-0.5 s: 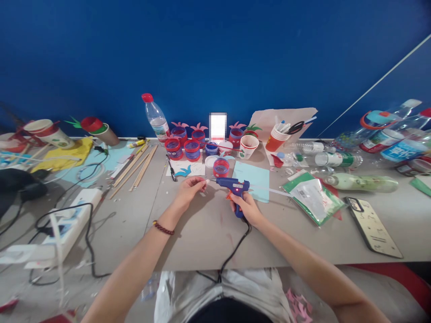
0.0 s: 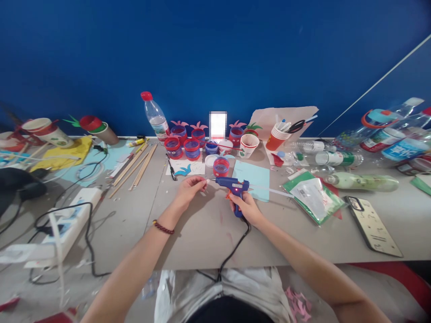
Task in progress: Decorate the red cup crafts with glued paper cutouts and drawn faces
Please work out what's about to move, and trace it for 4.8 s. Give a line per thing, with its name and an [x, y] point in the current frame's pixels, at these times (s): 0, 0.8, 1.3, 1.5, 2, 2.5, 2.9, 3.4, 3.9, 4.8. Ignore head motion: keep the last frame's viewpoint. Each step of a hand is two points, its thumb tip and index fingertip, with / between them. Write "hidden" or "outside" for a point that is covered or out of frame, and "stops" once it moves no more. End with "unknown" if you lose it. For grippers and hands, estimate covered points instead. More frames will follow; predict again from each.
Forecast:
blue hot glue gun: [236, 188] [234, 188] [240, 191] [241, 199] [234, 210] stops
small white paper circle: [207, 181] [204, 178] [203, 176] [203, 176] [205, 177] [206, 176] [206, 176] stops
red and blue cup craft: [221, 167] [221, 167] [221, 167] [221, 167] [221, 167] [221, 167] [220, 168] [218, 171] [210, 178] [209, 177]
left hand: [210, 181]/[205, 183] [205, 178]/[202, 179] [202, 176]/[199, 177] [204, 176]/[200, 178] [205, 178]/[202, 179] [206, 178]/[202, 179] [206, 178]/[203, 179] [205, 185]/[206, 185] [203, 191]/[209, 187] [202, 186]/[206, 179]
right hand: [229, 194]/[228, 201] [226, 197]/[228, 204] [235, 192]/[237, 207] [238, 202]/[234, 213] [232, 213]/[241, 225] [233, 203]/[243, 211] [226, 169]/[222, 168] [223, 166]/[221, 171] [216, 173]/[217, 180] [215, 172]/[215, 177]

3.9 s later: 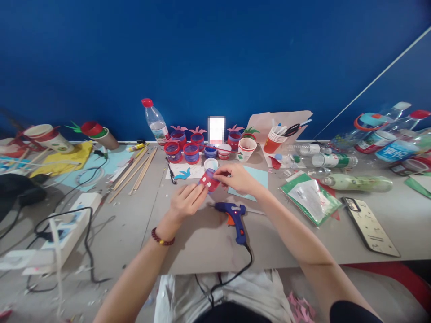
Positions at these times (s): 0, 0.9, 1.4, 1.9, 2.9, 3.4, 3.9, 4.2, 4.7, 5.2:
red and blue cup craft: [209, 181] [209, 180] [202, 179] stops
left hand: [203, 194]/[208, 191] [202, 189]/[205, 182] [207, 184]/[194, 168] [206, 184]/[197, 171] stops

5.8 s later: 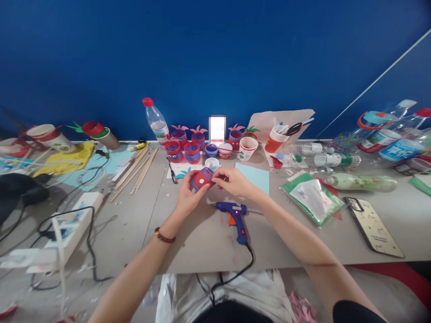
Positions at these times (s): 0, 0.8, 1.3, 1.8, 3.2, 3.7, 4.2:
small white paper circle: [201, 180] [203, 182] [206, 185] [207, 186] stops
left hand: [208, 184]/[198, 172] [210, 185]/[200, 172] [211, 188]/[202, 173] [212, 189]/[203, 173] [212, 190]/[204, 174] [211, 190]/[204, 175] [215, 192]/[207, 175]
right hand: [213, 179]/[214, 183] [215, 182]/[210, 182] [218, 191]/[211, 189] unknown

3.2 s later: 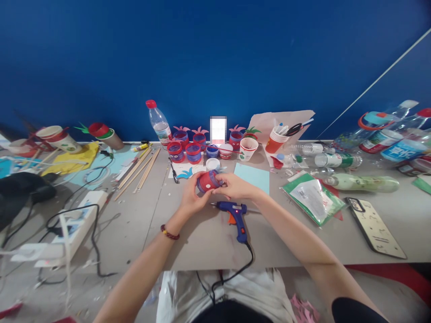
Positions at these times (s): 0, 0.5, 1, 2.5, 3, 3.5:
red and blue cup craft: [207, 183] [208, 183] [209, 184] [208, 179] [222, 176] [222, 176]
left hand: [212, 189]/[205, 174] [212, 189]/[205, 174] [215, 191]/[208, 175] [212, 186]/[202, 170] [235, 229]/[238, 218] [242, 245]/[243, 235]
right hand: [212, 192]/[219, 190] [211, 193]/[218, 190] [218, 192]/[219, 195] [216, 187]/[211, 187] [230, 181]/[224, 184] [228, 182]/[222, 185]

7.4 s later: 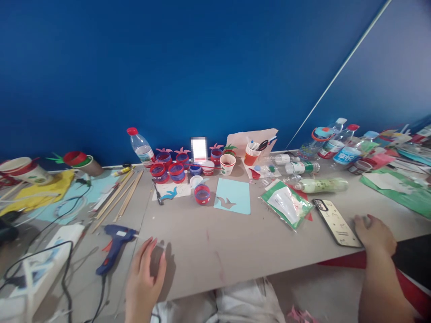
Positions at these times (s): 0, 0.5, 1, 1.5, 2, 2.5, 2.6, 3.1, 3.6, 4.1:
left hand: [162, 256]/[157, 241] [144, 269]/[154, 247] [155, 209]/[176, 187] [159, 218]/[185, 193] [169, 228]/[191, 207] [175, 232]/[180, 225] [173, 232]/[179, 225] [170, 232]/[177, 226] [198, 240]/[200, 232] [197, 238]/[198, 232]

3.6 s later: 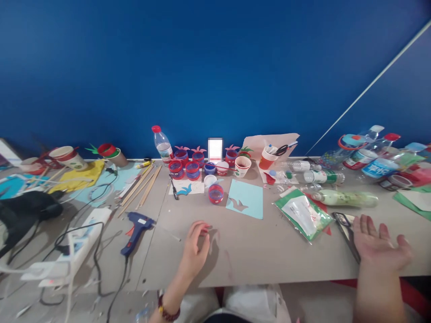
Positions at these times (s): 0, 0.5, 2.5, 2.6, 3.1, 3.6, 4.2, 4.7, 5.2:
white marker pen: hidden hidden [254, 212] [242, 214] [232, 251] [228, 286] [293, 228] [244, 196] [249, 203]
white marker cap: hidden hidden [237, 227] [224, 229] [216, 249] [217, 288] [159, 252] [199, 194] hidden
left hand: [210, 236]/[212, 229] [209, 235]/[211, 229] [225, 239]/[226, 225] [226, 237]/[227, 227] [221, 254]/[216, 260] [219, 289]/[213, 292] [158, 257]/[156, 267] [200, 194]/[197, 196] [203, 200]/[203, 186]
right hand: [401, 233]/[381, 226] [379, 222]/[375, 228] [262, 202]/[259, 202] [252, 206]/[251, 206] [224, 250]/[221, 253] [229, 290]/[233, 285] [288, 228]/[282, 225] [243, 195]/[243, 189] [239, 197]/[240, 190]

